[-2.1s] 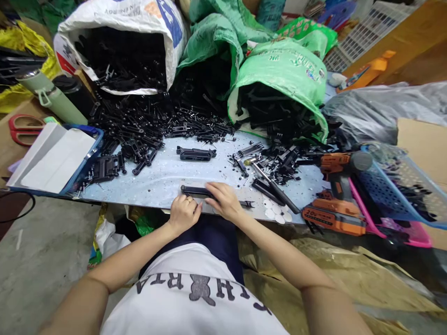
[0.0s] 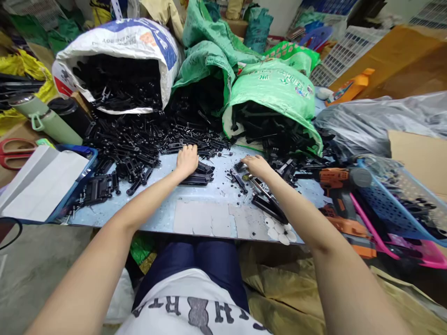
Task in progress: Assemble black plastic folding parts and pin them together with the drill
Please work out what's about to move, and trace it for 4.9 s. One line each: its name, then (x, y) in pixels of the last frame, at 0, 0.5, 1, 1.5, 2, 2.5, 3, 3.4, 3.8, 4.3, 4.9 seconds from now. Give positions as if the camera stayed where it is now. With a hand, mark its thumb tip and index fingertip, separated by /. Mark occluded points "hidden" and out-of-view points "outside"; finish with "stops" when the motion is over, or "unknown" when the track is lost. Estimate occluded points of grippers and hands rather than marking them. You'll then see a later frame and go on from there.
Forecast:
black folding assembly: hidden (232, 183) (212, 213) (209, 210) (210, 217) (188, 216) (195, 216) (192, 217) (195, 214) (211, 214) (205, 213)
long black forked arm: (256, 170) hidden hidden hidden hidden (241, 192) (218, 232) (221, 224) (224, 220) (230, 226) (230, 226)
short black plastic link: hidden (204, 179) (200, 199) (203, 201) hidden hidden hidden hidden hidden (197, 224) (197, 224)
left hand: (199, 159)/(197, 151) (201, 181)/(203, 173) (198, 205)/(201, 193) (200, 205)/(203, 193) (201, 214)/(212, 208) (224, 207)/(226, 196) (214, 231)/(214, 217) (214, 229)/(211, 215) (221, 224)/(219, 207) (234, 180)/(237, 177) (190, 200)/(188, 200)
right hand: (249, 168)/(241, 162) (226, 189)/(226, 177) (212, 200)/(205, 188) (205, 210)/(203, 193) (269, 153)/(280, 145) (243, 200)/(248, 183) (222, 239)/(227, 233) (223, 229)/(226, 221) (226, 225)/(230, 220) (250, 188)/(248, 185) (232, 206)/(231, 204)

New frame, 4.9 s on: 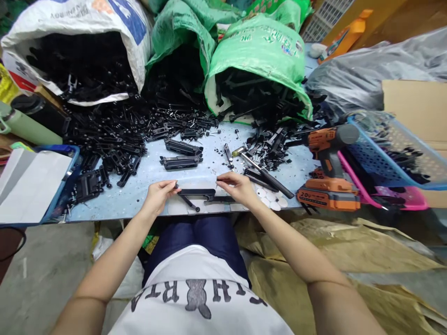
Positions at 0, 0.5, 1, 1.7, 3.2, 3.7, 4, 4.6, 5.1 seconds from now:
black folding assembly: (197, 193) (196, 193) (194, 191) (192, 194) (192, 194) (199, 194) (205, 196) (209, 225) (202, 198)
long black forked arm: (222, 198) (222, 198) (222, 198) (222, 198) hidden (216, 207) (220, 203) hidden hidden
left hand: (178, 181)/(178, 182) (180, 189)/(180, 187) (176, 190)/(178, 192) (193, 202)/(189, 207) (188, 201)/(185, 205) (187, 204)/(185, 204) (202, 200)/(202, 188) (196, 210)/(190, 216) (193, 197)/(190, 189)
right hand: (220, 181)/(219, 179) (215, 191)/(213, 191) (214, 197)/(210, 192) (182, 200)/(175, 189) (182, 196)/(177, 187) (210, 212)/(213, 190) (221, 208)/(233, 206) (227, 234)/(235, 218) (187, 175)/(186, 166)

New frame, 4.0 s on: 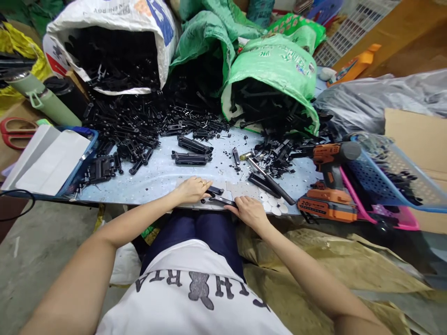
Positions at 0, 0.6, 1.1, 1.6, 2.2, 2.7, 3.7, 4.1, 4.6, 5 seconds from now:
black folding assembly: (211, 193) (216, 217) (211, 192) (191, 165) (191, 163) stops
black folding assembly: hidden hidden hidden hidden hidden hidden hidden (202, 118) (217, 190) (199, 187)
small black-handled hammer: (269, 179) (269, 179) (269, 179) (268, 175) (238, 143) (277, 174) stops
short black plastic link: hidden hidden hidden hidden hidden hidden hidden (175, 167) (176, 180) (179, 183)
left hand: (210, 195)/(209, 184) (206, 201)/(198, 207) (204, 189)/(200, 183) (209, 176)/(200, 147) (209, 174)/(201, 146) (207, 163)/(200, 141) (169, 134)/(169, 133) (170, 171)/(171, 169) (180, 182)/(177, 179) (182, 185)/(182, 175)
right hand: (226, 204)/(237, 205) (237, 223)/(242, 213) (201, 168)/(199, 161) (260, 168)/(262, 173) (228, 145)/(229, 152) (269, 163)/(271, 169) (196, 107)/(192, 106) (202, 112)/(200, 113) (221, 196)/(220, 183) (194, 188)/(190, 178)

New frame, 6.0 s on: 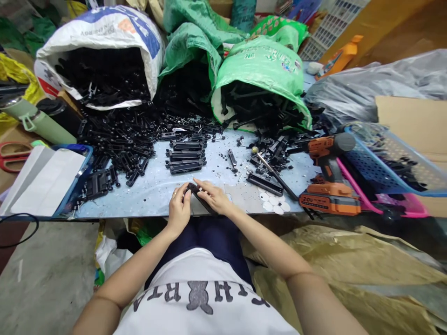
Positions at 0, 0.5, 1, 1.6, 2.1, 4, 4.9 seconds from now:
black folding assembly: (203, 198) (198, 195) (200, 197) (191, 198) (190, 200) (202, 196) (201, 197)
small black-handled hammer: (275, 174) (275, 174) (275, 174) (275, 174) (275, 174) (249, 164) (232, 159)
long black forked arm: hidden hidden (235, 168) (219, 210) (215, 207) (226, 205) (226, 205)
short black plastic link: (189, 189) hidden hidden hidden hidden (192, 207) (190, 207)
left hand: (188, 193)/(189, 183) (197, 197)/(201, 190) (206, 189)/(208, 174) (206, 200)/(210, 195) (211, 212)/(208, 193) (228, 144)/(228, 144) (183, 193)/(185, 193)
right hand: (202, 189)/(197, 177) (260, 141)/(268, 140) (255, 164)/(252, 162) (225, 213)/(225, 205) (219, 209)/(221, 204) (236, 145)/(238, 144) (220, 193)/(216, 194)

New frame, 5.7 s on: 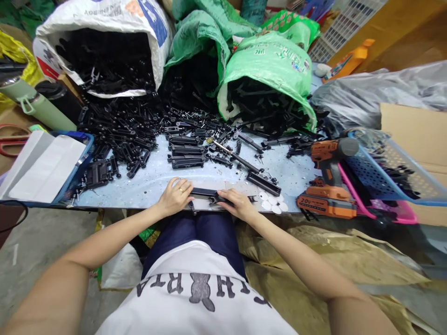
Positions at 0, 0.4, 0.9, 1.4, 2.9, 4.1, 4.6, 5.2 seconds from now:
black folding assembly: (203, 194) (211, 192) (218, 239) (182, 170) stops
small black-handled hammer: (236, 157) (236, 157) (236, 157) (236, 157) (239, 158) (274, 172) stops
left hand: (193, 197)/(196, 188) (210, 194)/(203, 188) (199, 237)/(219, 213) (190, 146)/(188, 144) (192, 193)/(195, 186) unknown
right hand: (220, 204)/(215, 194) (224, 202)/(234, 200) (218, 201)/(205, 190) (228, 166)/(225, 166) (237, 160)/(240, 158) (232, 198)/(233, 186) unknown

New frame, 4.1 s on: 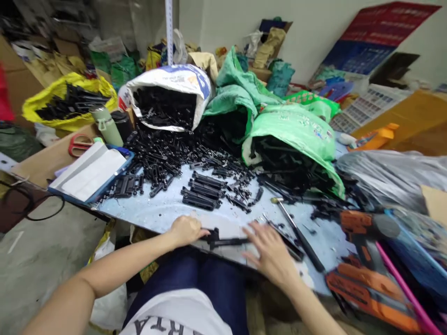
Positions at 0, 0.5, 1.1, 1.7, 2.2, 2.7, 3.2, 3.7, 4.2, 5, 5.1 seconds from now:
black folding assembly: hidden hidden (200, 235) (199, 203) (192, 203) stops
black plastic base bar: hidden hidden hidden hidden hidden (230, 204) (221, 233) (222, 229) (228, 234) (224, 226) (221, 225)

